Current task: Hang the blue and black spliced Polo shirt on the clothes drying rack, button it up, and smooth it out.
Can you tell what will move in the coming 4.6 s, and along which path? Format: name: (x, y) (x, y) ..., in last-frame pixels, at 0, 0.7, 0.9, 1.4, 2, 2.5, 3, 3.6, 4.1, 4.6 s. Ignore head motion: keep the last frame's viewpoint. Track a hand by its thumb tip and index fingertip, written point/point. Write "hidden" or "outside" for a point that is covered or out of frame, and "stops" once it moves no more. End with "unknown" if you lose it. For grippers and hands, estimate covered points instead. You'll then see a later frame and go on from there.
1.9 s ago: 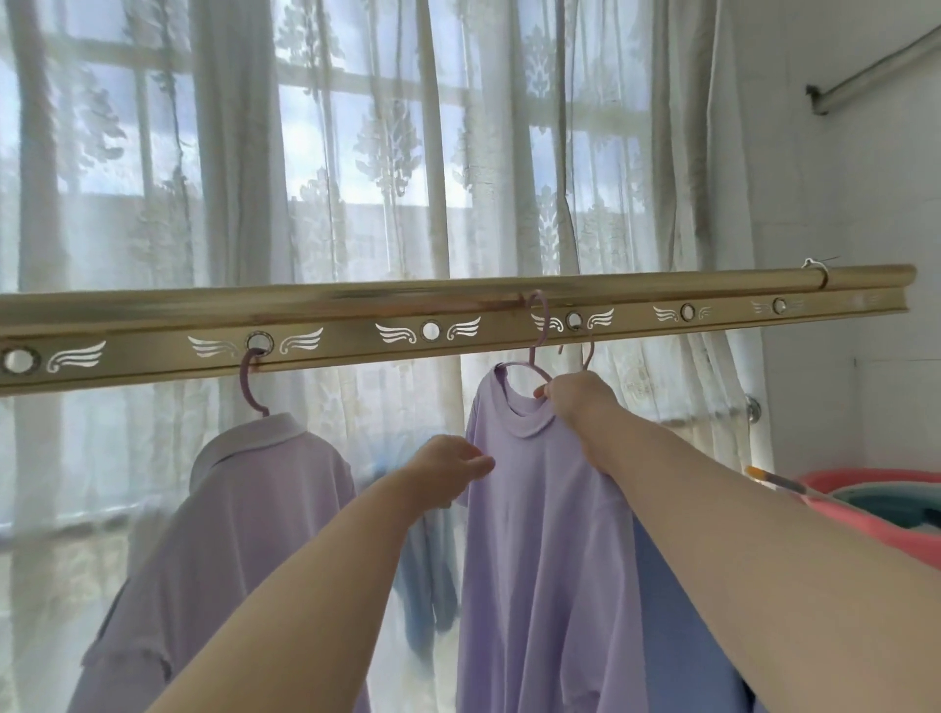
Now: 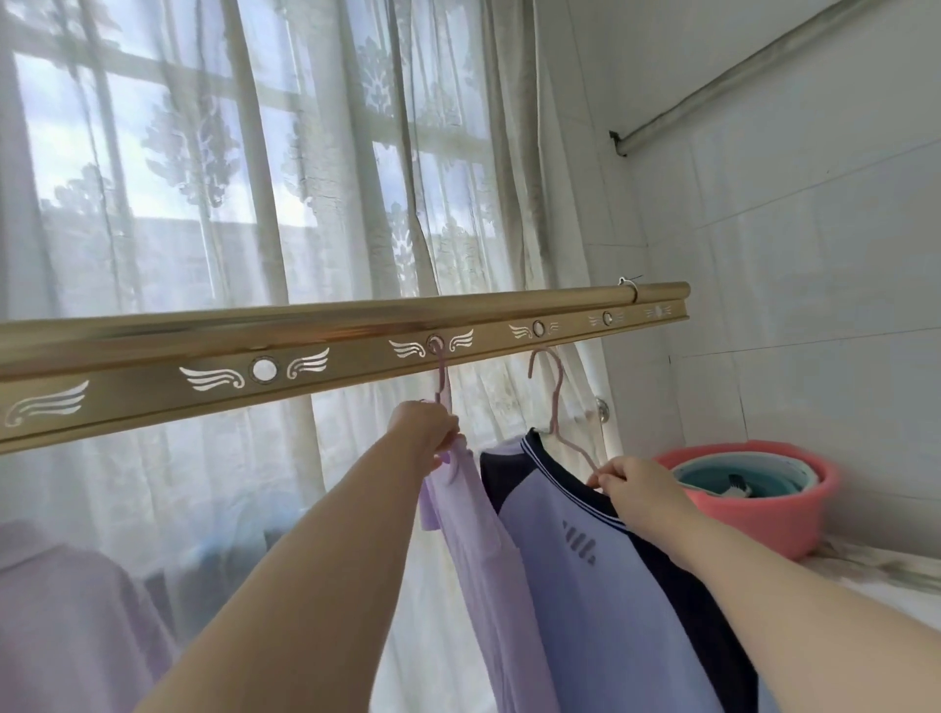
light purple T-shirt: (488, 581) (421, 627) (441, 663) (406, 515) (406, 515) (472, 571) (495, 562) stops
blue and black polo shirt: (617, 603) (577, 660) (563, 654) (611, 678) (735, 655) (729, 641) (694, 704) outside outside outside
pink clothes hanger: (556, 429) (539, 472) (535, 466) (557, 469) (708, 448) (641, 466) (650, 474) (631, 502) (611, 515) (572, 506)
mauve clothes hanger: (441, 390) (431, 367) (435, 415) (416, 420) (416, 420) (452, 412) (460, 428) stops
left hand: (453, 421)/(455, 418) (423, 412)/(413, 359) (514, 448)/(494, 457) (544, 486)/(553, 495) (578, 538)/(537, 540) (514, 438)/(513, 407) (645, 490)/(648, 496) (642, 506)/(644, 520) (617, 515)/(612, 526) (589, 512)/(581, 532)
right hand: (601, 473)/(585, 485) (564, 533)/(547, 531) (535, 533)/(530, 527) (608, 509)/(624, 481) (730, 451)/(752, 478) (670, 495)/(642, 479) (667, 506)/(660, 499) (670, 547)/(693, 516) (711, 540)/(699, 515) (603, 597)/(596, 597)

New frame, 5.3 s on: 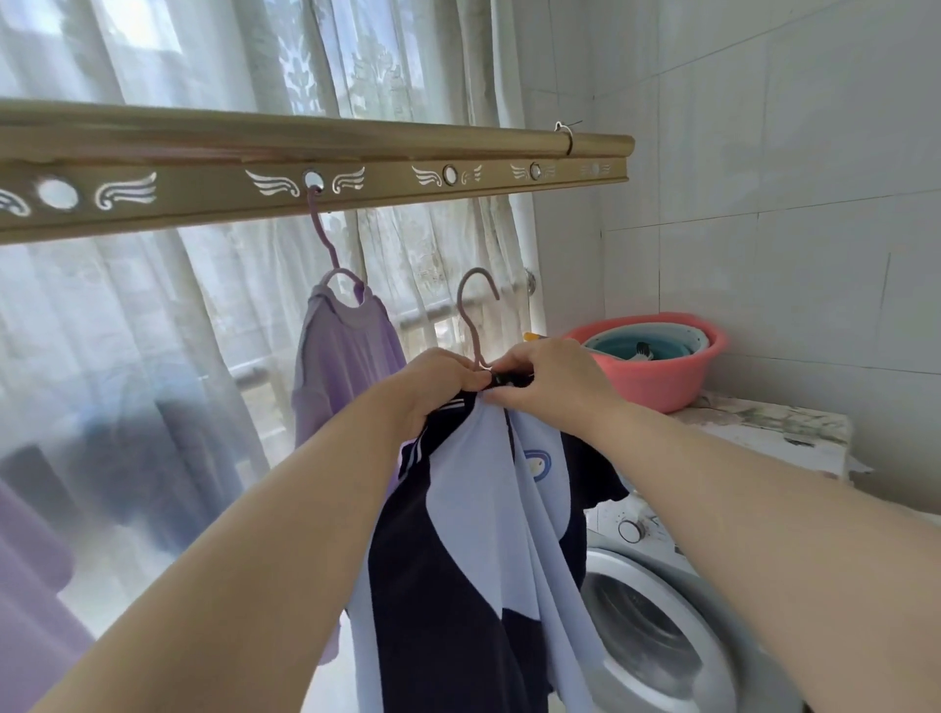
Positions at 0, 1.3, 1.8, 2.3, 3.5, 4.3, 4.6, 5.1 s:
blue and black polo shirt: (478, 551) (501, 584) (580, 611) (745, 641) (804, 639) (825, 611) (863, 643) (857, 603)
pink clothes hanger: (481, 365) (471, 380) (485, 352) (561, 433) (682, 355) (756, 304) (846, 344) (871, 311)
left hand: (487, 386)/(496, 391) (480, 405)/(486, 407) (481, 331)/(505, 372) (556, 405)/(573, 417) (707, 353)/(721, 354) (629, 484)/(624, 483) (604, 452)/(596, 454) (642, 358)/(659, 355)

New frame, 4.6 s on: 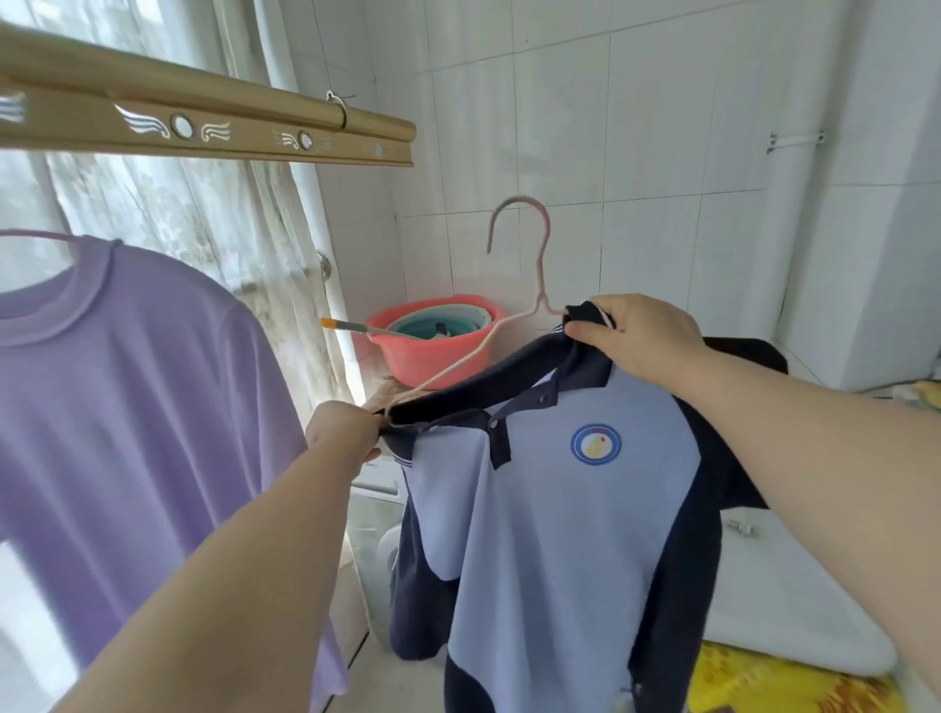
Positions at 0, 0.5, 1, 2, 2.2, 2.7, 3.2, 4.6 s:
blue and black polo shirt: (566, 529) (559, 501) (497, 487) (359, 333) (356, 324) (356, 310) (320, 301) (349, 388)
pink clothes hanger: (543, 306) (569, 272) (495, 221) (310, 147) (316, 148) (327, 156) (293, 158) (280, 206)
left hand: (384, 424)/(376, 427) (402, 329)/(418, 325) (383, 298)/(392, 307) (284, 207)/(289, 217) (283, 208)/(289, 216) (288, 213)/(296, 217) (258, 211)/(265, 213) (206, 290)/(216, 310)
right hand: (565, 320)/(594, 343) (576, 288)/(580, 311) (516, 278)/(527, 316) (352, 195)/(360, 208) (345, 200)/(357, 211) (342, 205)/(355, 216) (314, 213)/(320, 224) (444, 275)/(449, 274)

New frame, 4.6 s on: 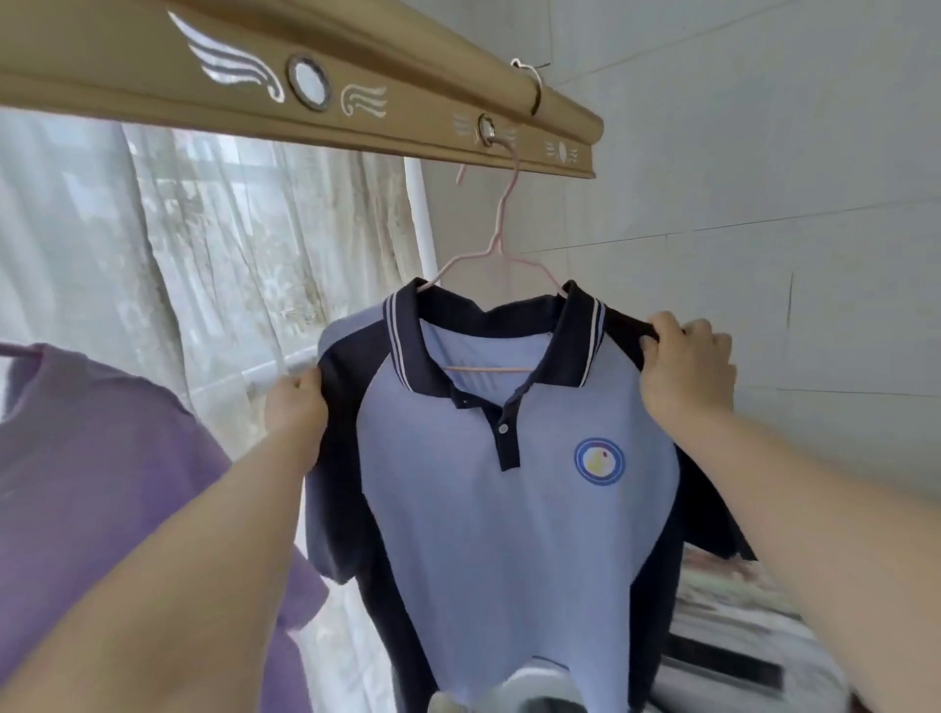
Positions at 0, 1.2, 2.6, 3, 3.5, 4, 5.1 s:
blue and black polo shirt: (507, 515) (495, 495) (525, 503) (535, 506) (540, 503) (544, 507) (521, 515)
left hand: (310, 367)/(321, 392) (447, 368)/(443, 370) (473, 356)/(472, 368) (492, 345)/(495, 358) (489, 369)/(485, 381) (486, 369)/(485, 385) (488, 371)/(466, 351)
right hand: (654, 336)/(655, 333) (532, 357)/(509, 363) (485, 340)/(478, 338) (496, 342)/(493, 332) (492, 339)/(493, 338) (486, 355)/(487, 348) (484, 366)/(503, 386)

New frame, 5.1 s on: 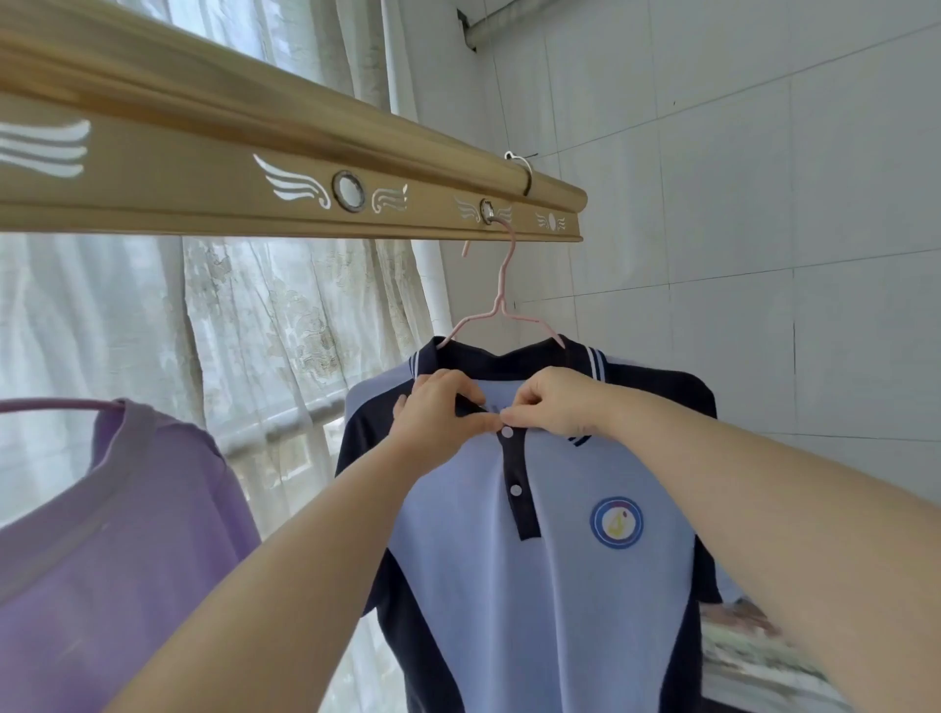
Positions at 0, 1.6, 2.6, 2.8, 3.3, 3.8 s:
light purple T-shirt: (110, 566) (110, 566) (110, 566) outside hidden hidden
blue and black polo shirt: (537, 559) (505, 525) (615, 672) stops
left hand: (504, 418)/(483, 399) (484, 608)/(474, 622) unknown
right hand: (499, 414)/(518, 432) (711, 548)/(728, 513) unknown

